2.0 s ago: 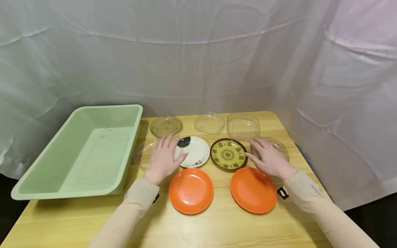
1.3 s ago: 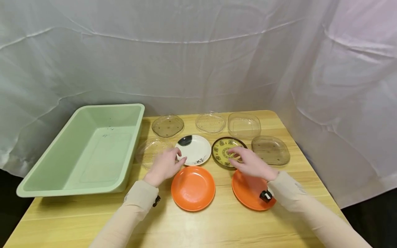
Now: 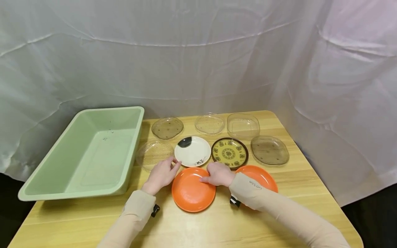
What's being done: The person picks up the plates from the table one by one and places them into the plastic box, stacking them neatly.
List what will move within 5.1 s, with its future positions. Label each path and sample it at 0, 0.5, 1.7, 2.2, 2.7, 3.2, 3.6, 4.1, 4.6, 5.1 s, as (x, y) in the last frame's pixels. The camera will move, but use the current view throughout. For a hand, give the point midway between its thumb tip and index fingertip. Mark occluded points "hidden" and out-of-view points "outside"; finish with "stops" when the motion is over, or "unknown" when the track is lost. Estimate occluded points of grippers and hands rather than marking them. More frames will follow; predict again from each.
orange plate: (194, 189) (195, 188) (204, 171) (206, 158) (207, 150) (203, 147) (202, 147) (199, 148) (197, 147) (193, 141)
left hand: (181, 164) (180, 160) (179, 147) (177, 139) (178, 134) (183, 133) (187, 135) (188, 137) (186, 135) (180, 130)
right hand: (206, 180) (206, 177) (213, 155) (218, 147) (222, 141) (218, 137) (217, 137) (214, 137) (211, 138) (214, 135)

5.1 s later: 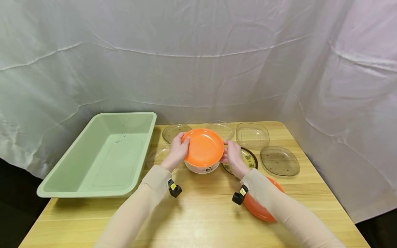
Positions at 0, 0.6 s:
orange plate: (203, 147) (187, 130)
left hand: (191, 136) (174, 119)

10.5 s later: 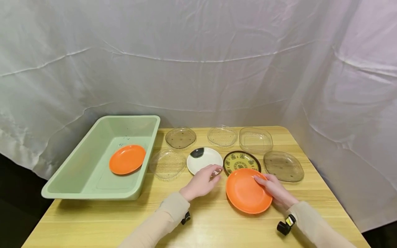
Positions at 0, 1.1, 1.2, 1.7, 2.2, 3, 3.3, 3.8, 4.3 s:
orange plate: (249, 191) (227, 163) (225, 162) (219, 158) (215, 159) (212, 161) (211, 160) (210, 156) (200, 144)
left hand: (223, 172) (201, 146) (201, 145) (201, 145) (203, 146) (201, 148) (200, 147) (199, 141) (188, 131)
right hand: (253, 177) (238, 153) (236, 152) (231, 149) (226, 150) (224, 151) (227, 150) (232, 145) (228, 143)

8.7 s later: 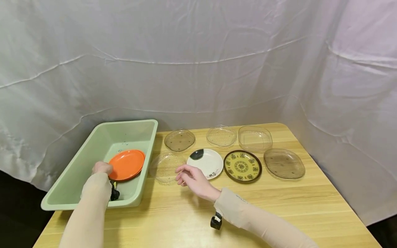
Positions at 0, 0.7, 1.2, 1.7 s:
right hand: (179, 174) (179, 175) (186, 167) unknown

